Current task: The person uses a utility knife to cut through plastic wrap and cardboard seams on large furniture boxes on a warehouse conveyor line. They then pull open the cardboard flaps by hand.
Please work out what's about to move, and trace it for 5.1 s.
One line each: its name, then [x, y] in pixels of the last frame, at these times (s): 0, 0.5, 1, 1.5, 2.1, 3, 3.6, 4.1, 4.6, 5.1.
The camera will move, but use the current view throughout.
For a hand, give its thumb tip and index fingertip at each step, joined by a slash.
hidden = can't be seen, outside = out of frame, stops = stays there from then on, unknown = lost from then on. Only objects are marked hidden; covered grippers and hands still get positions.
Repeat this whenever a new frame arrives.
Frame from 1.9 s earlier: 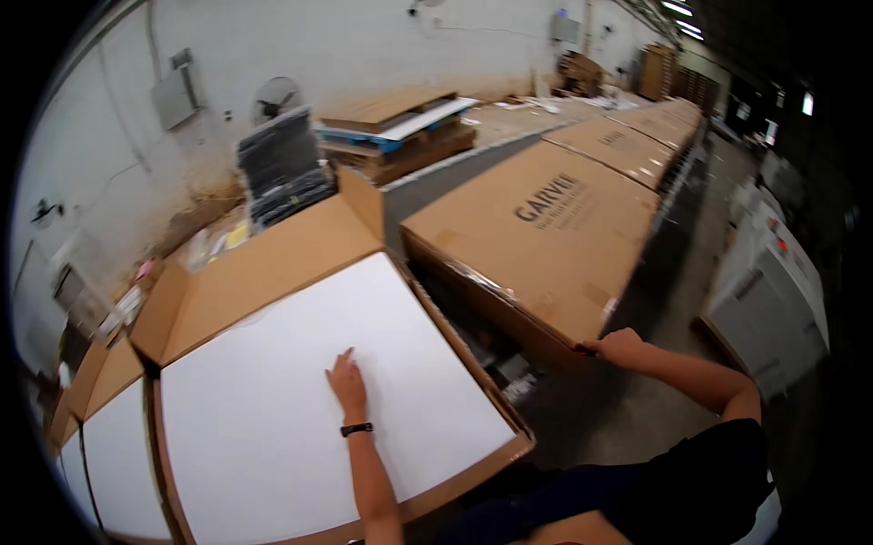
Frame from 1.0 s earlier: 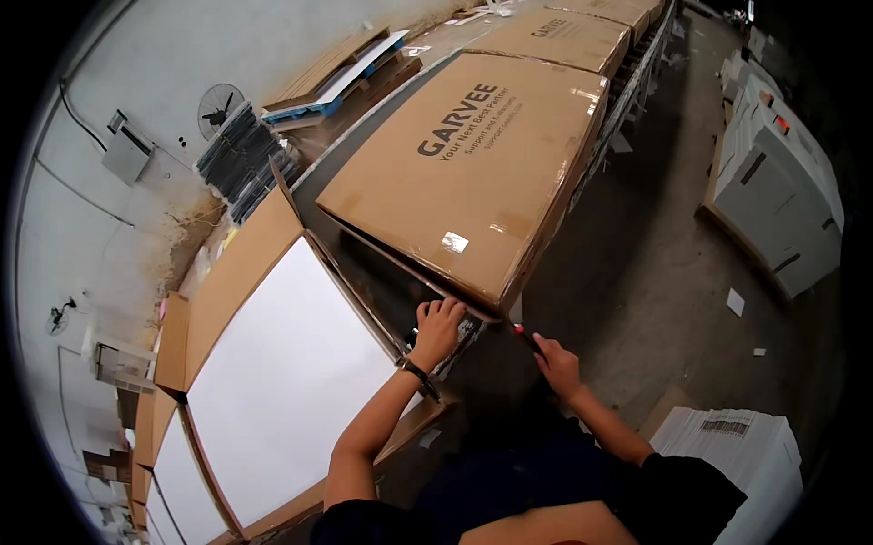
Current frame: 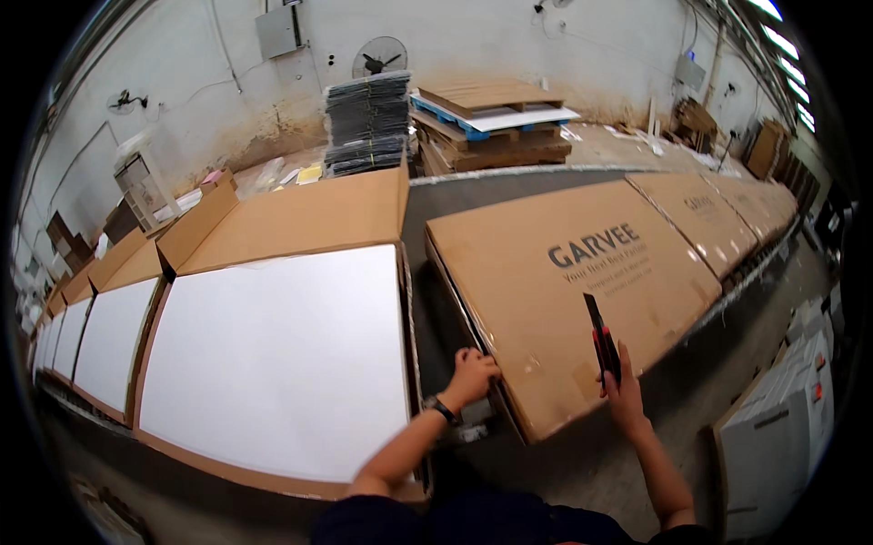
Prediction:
red and black utility knife: [603, 343] [441, 233] [437, 233] [432, 264] [435, 255] [428, 256] [464, 315] [703, 348] [706, 314] [700, 330]
large GARVEE cardboard box: [573, 286] [560, 276] [568, 273] [575, 268] [558, 272] [553, 275] [572, 280] [600, 285] stops
left hand: [486, 375]/[497, 378] [493, 385]/[499, 394] [488, 389]/[492, 395] [478, 390]/[482, 401] [487, 399]/[492, 411] [492, 413]/[493, 419] [494, 416]/[497, 408] [480, 433]/[482, 410] [467, 433]/[469, 409] [480, 450]/[481, 415]
right hand: [607, 374]/[620, 342] [451, 244]/[444, 224] [439, 255]/[437, 232] [439, 280]/[438, 261] [445, 272]/[442, 253] [440, 271]/[432, 253] [483, 336]/[485, 307] [702, 357]/[703, 349] [707, 317]/[710, 312] [703, 336]/[701, 325]

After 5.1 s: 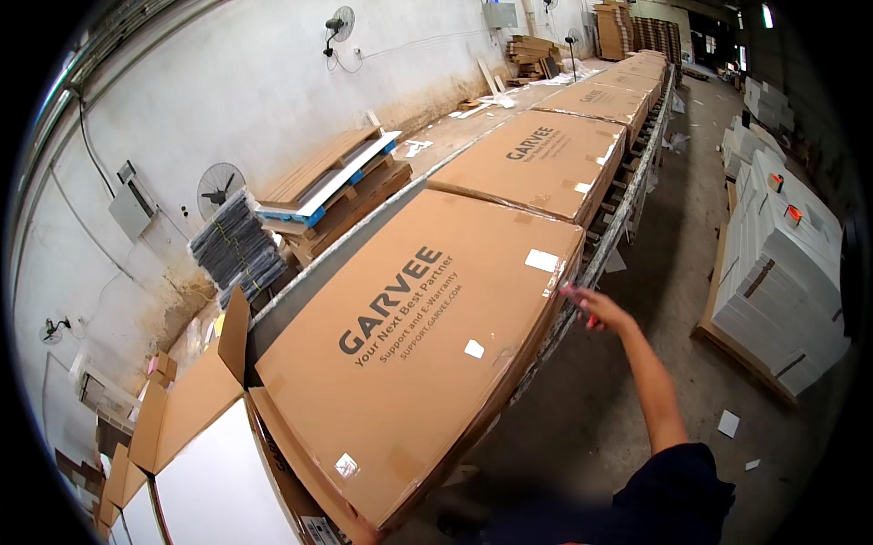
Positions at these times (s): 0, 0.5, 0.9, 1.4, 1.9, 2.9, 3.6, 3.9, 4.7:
red and black utility knife: [574, 298] [463, 481] [409, 540] [441, 536] [527, 472] [608, 240] [593, 179] [455, 182] [529, 211]
large GARVEE cardboard box: [416, 334] [407, 342] [371, 387] [370, 391] [404, 361] [458, 277] [446, 274] hidden hidden
left hand: [397, 524]/[380, 497] [392, 513]/[383, 493] [350, 536]/[348, 523] [359, 535]/[362, 522] [412, 497]/[419, 481] [509, 356]/[519, 336] [527, 323]/[545, 320] unknown
right hand: [580, 305]/[575, 290] [465, 494]/[471, 466] outside/[418, 532] outside/[454, 536] [524, 497]/[542, 472] [626, 251]/[612, 238] [598, 192]/[596, 174] [461, 184]/[452, 182] [536, 209]/[536, 214]

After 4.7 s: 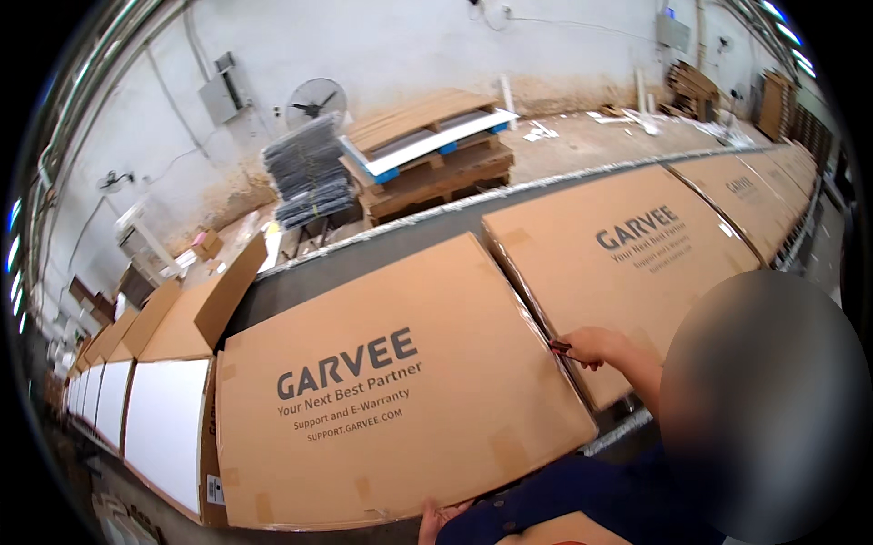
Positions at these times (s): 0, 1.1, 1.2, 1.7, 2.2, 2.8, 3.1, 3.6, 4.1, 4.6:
red and black utility knife: [561, 349] [612, 462] [613, 458] [616, 443] [622, 450] [648, 335] [629, 325] [500, 225] [489, 223] [495, 228]
large GARVEE cardboard box: hidden [421, 398] [421, 397] [428, 396] [424, 386] [402, 285] [367, 300] [380, 344] stops
right hand: [569, 353]/[567, 357] [631, 476]/[622, 464] [634, 470]/[622, 461] [637, 452]/[624, 443] [640, 459]/[630, 449] [632, 351]/[642, 338] [625, 341]/[634, 324] [510, 231]/[505, 226] [496, 223]/[497, 226] [500, 226]/[499, 232]

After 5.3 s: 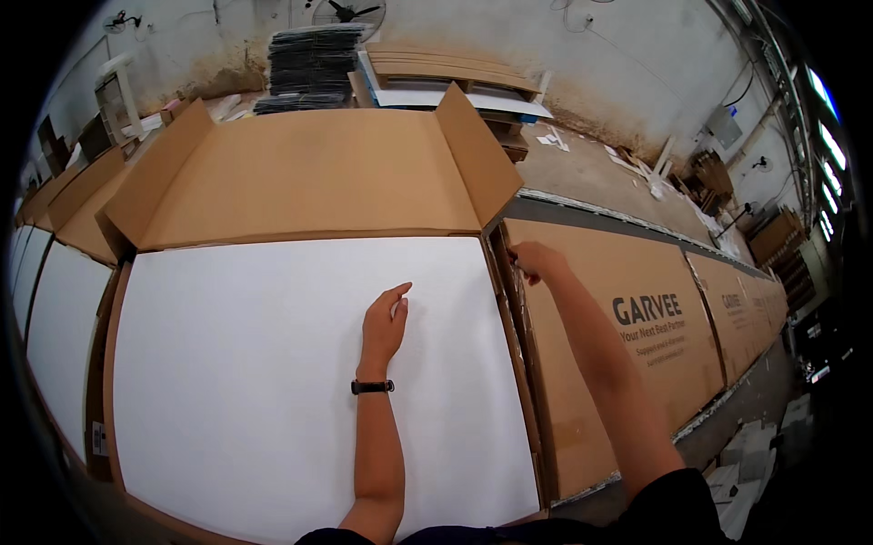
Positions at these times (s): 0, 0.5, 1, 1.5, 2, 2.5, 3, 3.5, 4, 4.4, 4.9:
red and black utility knife: [516, 259] [554, 495] [556, 484] [556, 489] [557, 480] [552, 486] [552, 506] [514, 525] [570, 503] [552, 340] hidden
left hand: [398, 301]/[404, 288] [551, 382]/[566, 368] outside outside outside [521, 525]/[543, 525] [525, 436]/[537, 429] [535, 434]/[533, 427] [537, 443]/[534, 436] [534, 451]/[528, 449] [539, 460]/[531, 461]
right hand: [520, 261]/[515, 265] [559, 516]/[559, 491] [555, 508]/[564, 484] [553, 509]/[563, 486] [556, 502]/[565, 479] [555, 495]/[553, 479] [553, 530]/[557, 512] [508, 544]/[515, 529] [554, 523]/[575, 511] [556, 362]/[561, 336] [508, 236]/[505, 222]

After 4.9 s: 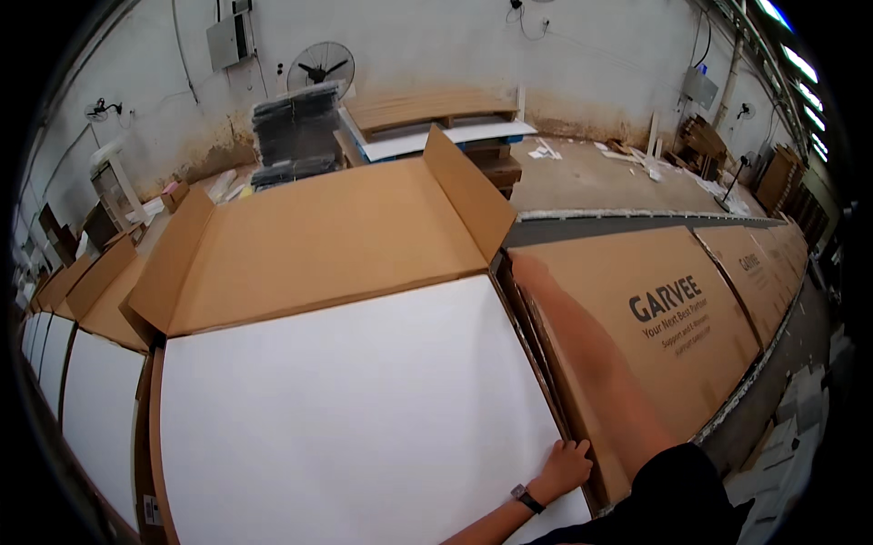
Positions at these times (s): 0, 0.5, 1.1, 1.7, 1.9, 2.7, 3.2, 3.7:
red and black utility knife: hidden hidden hidden [727, 422] [741, 364] [705, 427] [651, 484] [606, 521]
large GARVEE cardboard box: [641, 334] [643, 336] [640, 325] [627, 327] [631, 324] [610, 330] [619, 320] [619, 320]
left hand: [585, 469]/[577, 471] [583, 466]/[577, 468] [588, 479]/[585, 469] [569, 481]/[566, 478] [573, 484]/[572, 481] [556, 480]/[561, 470] [563, 481]/[573, 473] [573, 477]/[580, 460]
right hand: [517, 263]/[511, 251] [529, 313]/[530, 312] [705, 531]/[703, 523] [729, 424]/[732, 419] [739, 367]/[743, 361] [704, 432]/[710, 415] [645, 494]/[655, 475] [597, 540]/[612, 511]

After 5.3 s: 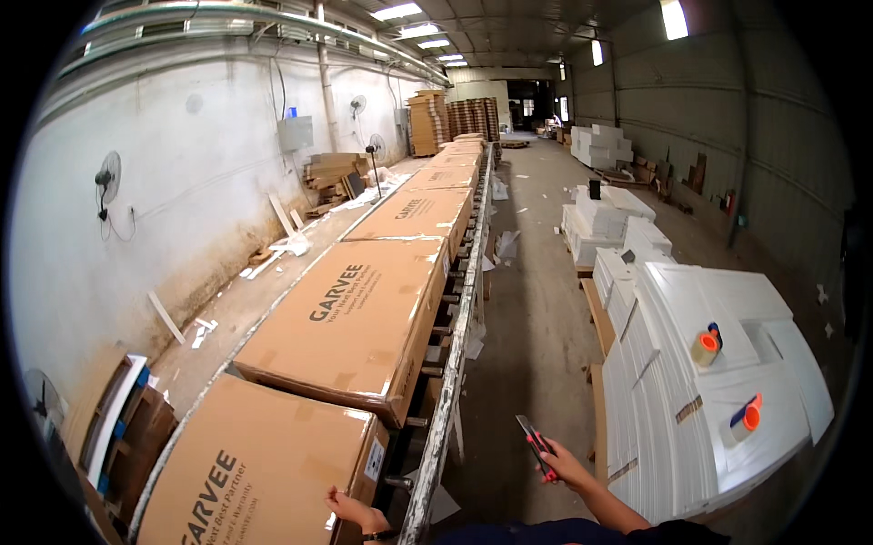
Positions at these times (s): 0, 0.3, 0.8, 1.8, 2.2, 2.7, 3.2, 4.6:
red and black utility knife: [539, 448] [444, 437] [287, 358] [286, 396] [359, 405] [375, 411] [380, 413] [392, 364]
large GARVEE cardboard box: [259, 477] [259, 477] [259, 477] [259, 477] [259, 477] [259, 477] [257, 511] [252, 486]
left hand: [335, 489]/[332, 480] [340, 479]/[334, 472] [338, 487]/[339, 482] [348, 484]/[349, 480] [361, 479]/[363, 473] [366, 483]/[371, 474] [348, 416]/[337, 410] [359, 511]/[336, 499]
right hand: [538, 454]/[537, 440] [448, 431]/[439, 429] [292, 357]/[279, 357] [286, 394]/[293, 395] [367, 402]/[361, 404] [392, 411]/[375, 409] [404, 419]/[381, 412] [401, 381]/[393, 359]

